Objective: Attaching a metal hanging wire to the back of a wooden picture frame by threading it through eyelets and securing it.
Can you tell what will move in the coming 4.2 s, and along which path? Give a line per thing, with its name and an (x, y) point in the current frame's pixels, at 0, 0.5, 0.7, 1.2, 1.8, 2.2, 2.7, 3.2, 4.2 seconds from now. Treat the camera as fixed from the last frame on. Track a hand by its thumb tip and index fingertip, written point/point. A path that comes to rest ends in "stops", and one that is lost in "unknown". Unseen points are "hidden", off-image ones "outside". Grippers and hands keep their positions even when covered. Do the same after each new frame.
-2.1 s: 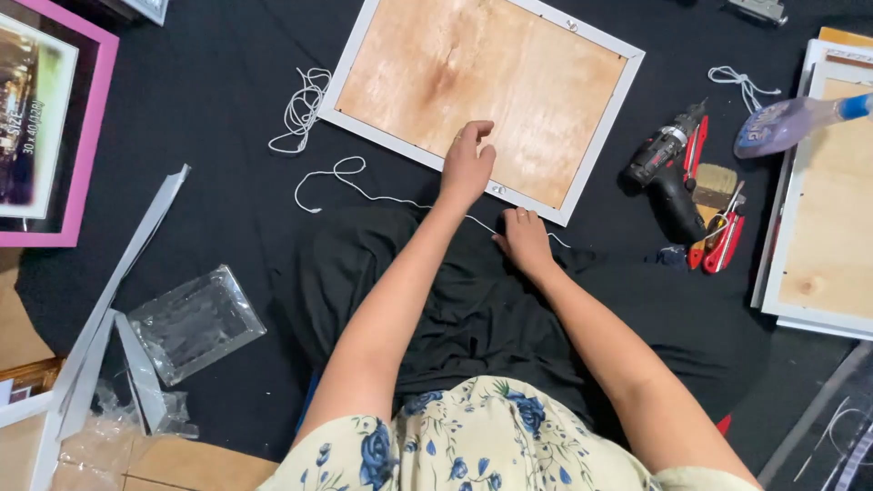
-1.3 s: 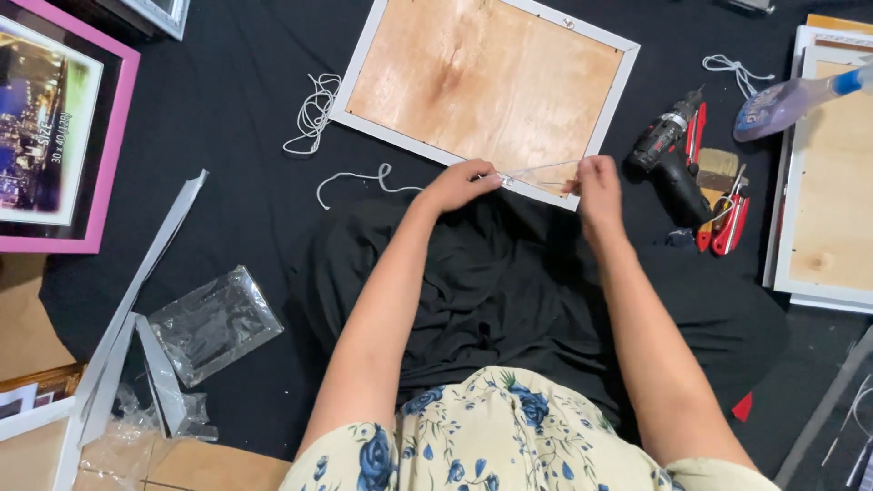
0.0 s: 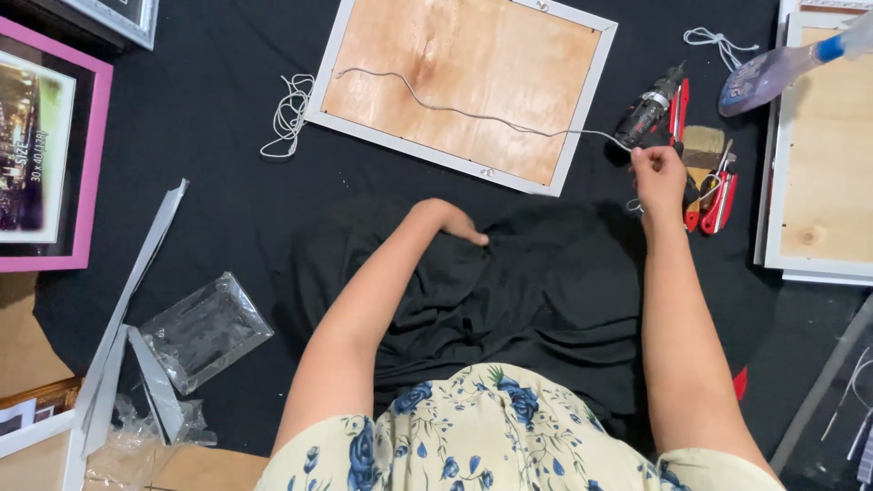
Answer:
white hanging cord: (518, 128) (521, 126) (518, 119) (587, 124) (635, 157) (637, 171) (616, 182) (609, 184) (602, 91)
white picture frame with plywood back: (460, 72) (460, 72) (460, 72) (460, 72) (460, 72) (451, 74) (446, 75) (440, 74) (438, 81)
left hand: (490, 244)/(471, 238) (469, 161)/(466, 159) (427, 126)/(436, 90) (429, 100)/(421, 103) (551, 205)/(555, 200) (515, 194)/(492, 192) (512, 183)/(493, 196) (514, 183)/(490, 195) (508, 186)/(494, 201)
right hand: (636, 150)/(639, 155) (612, 159)/(614, 162) (616, 156)/(614, 157) (671, 140)/(678, 118) (661, 167)/(671, 152) (559, 179)/(572, 171) (537, 189)/(548, 190) (531, 192)/(537, 193) (563, 98)/(587, 91)

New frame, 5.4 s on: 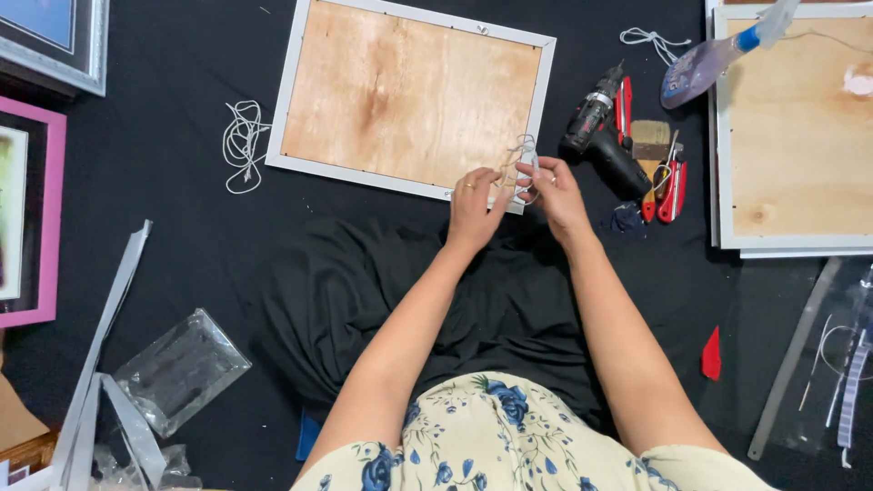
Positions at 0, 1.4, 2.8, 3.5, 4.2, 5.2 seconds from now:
white hanging cord: (527, 161) (434, 213) (562, 114) (547, 111) (550, 115) (557, 112)
left hand: (509, 190)/(499, 175) (316, 162)/(318, 165) (445, 190)/(452, 185) (450, 198)/(458, 196) (457, 196)/(467, 195) (460, 205)/(458, 195)
right hand: (536, 173)/(537, 159) (527, 192)/(527, 192) (547, 166)/(581, 155) (497, 203)/(501, 189) (487, 209)/(489, 208) (471, 201)/(473, 198)

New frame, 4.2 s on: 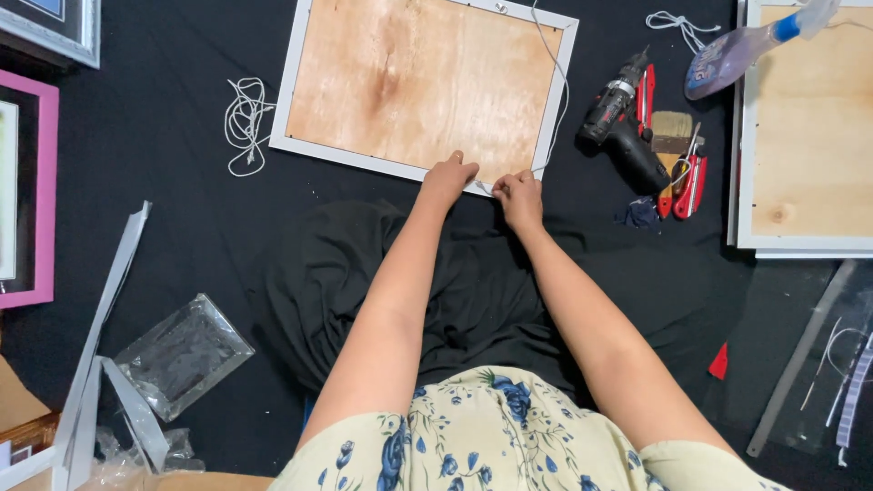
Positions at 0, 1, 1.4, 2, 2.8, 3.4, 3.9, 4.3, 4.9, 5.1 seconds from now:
white hanging cord: (566, 95) (574, 92) (574, 92) (533, 90) (482, 97) (497, 98) (500, 102) stops
left hand: (464, 178)/(474, 177) (466, 187)/(465, 177) (466, 186)/(462, 182) (482, 153)/(483, 144) (472, 180)/(466, 161) (474, 179)/(472, 178) (481, 186)/(479, 180) (486, 180)/(483, 180) stops
right hand: (495, 193)/(497, 192) (478, 184)/(480, 181) (474, 187)/(476, 181) (486, 173)/(480, 172) (532, 143)/(525, 140) (536, 138)/(530, 132) (551, 130)/(544, 124) (577, 124)/(589, 118) (490, 171)/(495, 168) (490, 165)/(497, 164)

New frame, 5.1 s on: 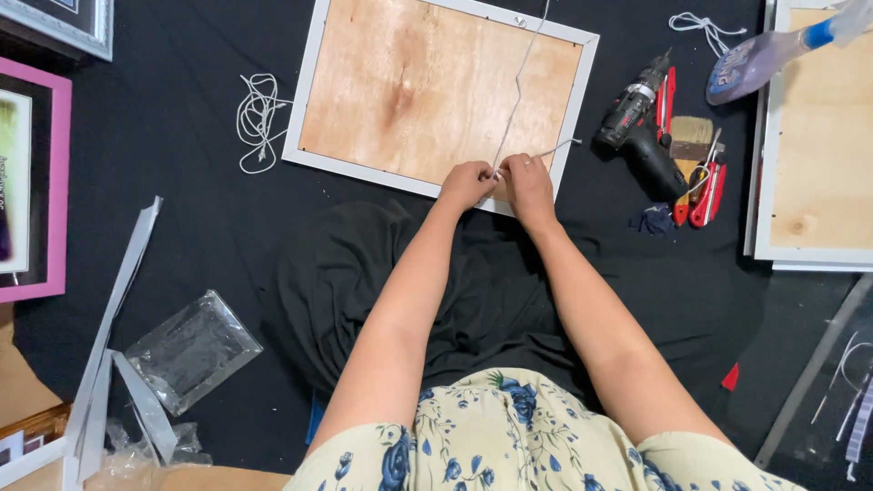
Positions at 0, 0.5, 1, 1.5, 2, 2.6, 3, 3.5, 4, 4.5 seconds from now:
white hanging cord: (513, 109) (512, 109) (504, 111) (492, 110) (484, 107) (483, 100) (487, 95) (472, 102) stops
left hand: (493, 185)/(491, 179) (494, 185)/(492, 182) (491, 171)/(488, 167) (480, 173)/(478, 166) (479, 167)/(479, 163) (476, 163)/(475, 162) (481, 174)/(479, 171) (467, 165)/(464, 165) stops
right hand: (498, 170)/(504, 169) (516, 148)/(519, 148) (510, 162)/(512, 159) (491, 169)/(493, 164) (489, 172)/(488, 167) (482, 173)/(479, 167) (470, 189)/(480, 181) (476, 186)/(478, 182) (522, 186)/(533, 200) (471, 180)/(479, 175)

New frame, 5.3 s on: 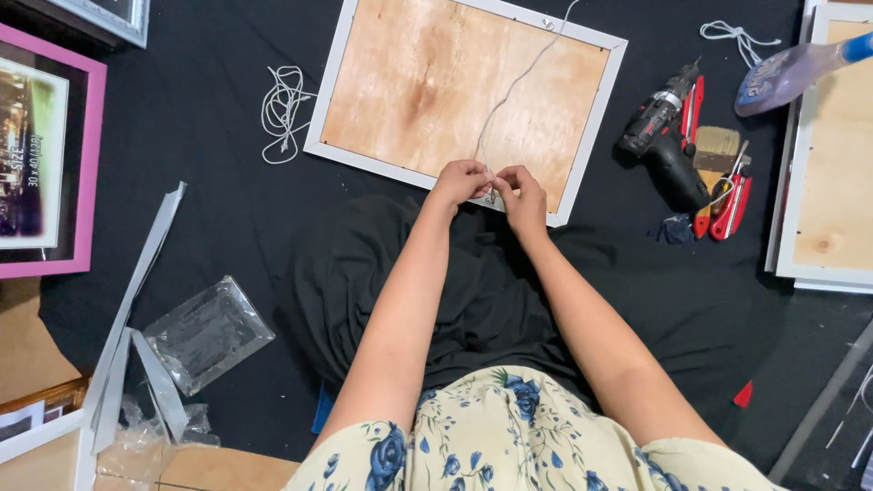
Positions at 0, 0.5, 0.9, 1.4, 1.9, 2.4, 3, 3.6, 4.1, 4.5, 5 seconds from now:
white hanging cord: (492, 110) (491, 109) (493, 109) (491, 107) (491, 107) (503, 108) (490, 126) (479, 143) (484, 142) (479, 132) (477, 127)
left hand: (489, 176)/(489, 176) (487, 177)/(486, 177) (490, 179)/(488, 175) (487, 176)/(486, 174) (484, 173)/(483, 171) (494, 175)/(492, 174) (489, 177)/(486, 175) (460, 199)/(462, 198) (484, 205)/(483, 197) (479, 183)/(477, 181) (480, 174)/(480, 173)
right hand: (495, 180)/(499, 179) (491, 183)/(494, 182) (490, 187)/(486, 184) (492, 187)/(493, 183) (517, 187)/(517, 189) (498, 188)/(504, 186) (566, 199)/(570, 189) (621, 275)/(611, 261) (552, 221)/(549, 214) (472, 274)/(473, 273) (478, 269)/(483, 274)

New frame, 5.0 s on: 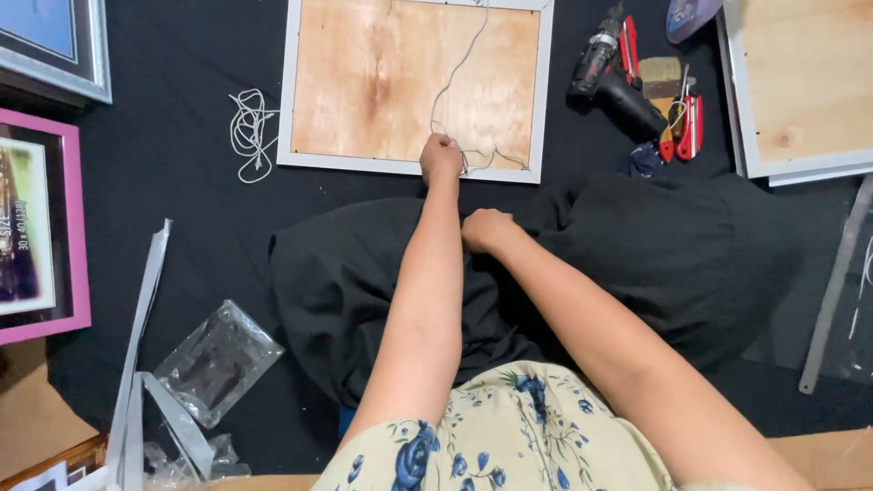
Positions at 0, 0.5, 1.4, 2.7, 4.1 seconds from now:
left hand: (451, 142)/(451, 143) (441, 150)/(441, 151) (443, 160)/(443, 161) (455, 173)/(455, 172) (462, 174)/(462, 171)
right hand: (468, 230)/(475, 235) (471, 233)/(492, 241) (489, 234)/(504, 239) (471, 180)/(470, 176) (470, 174)/(471, 169)

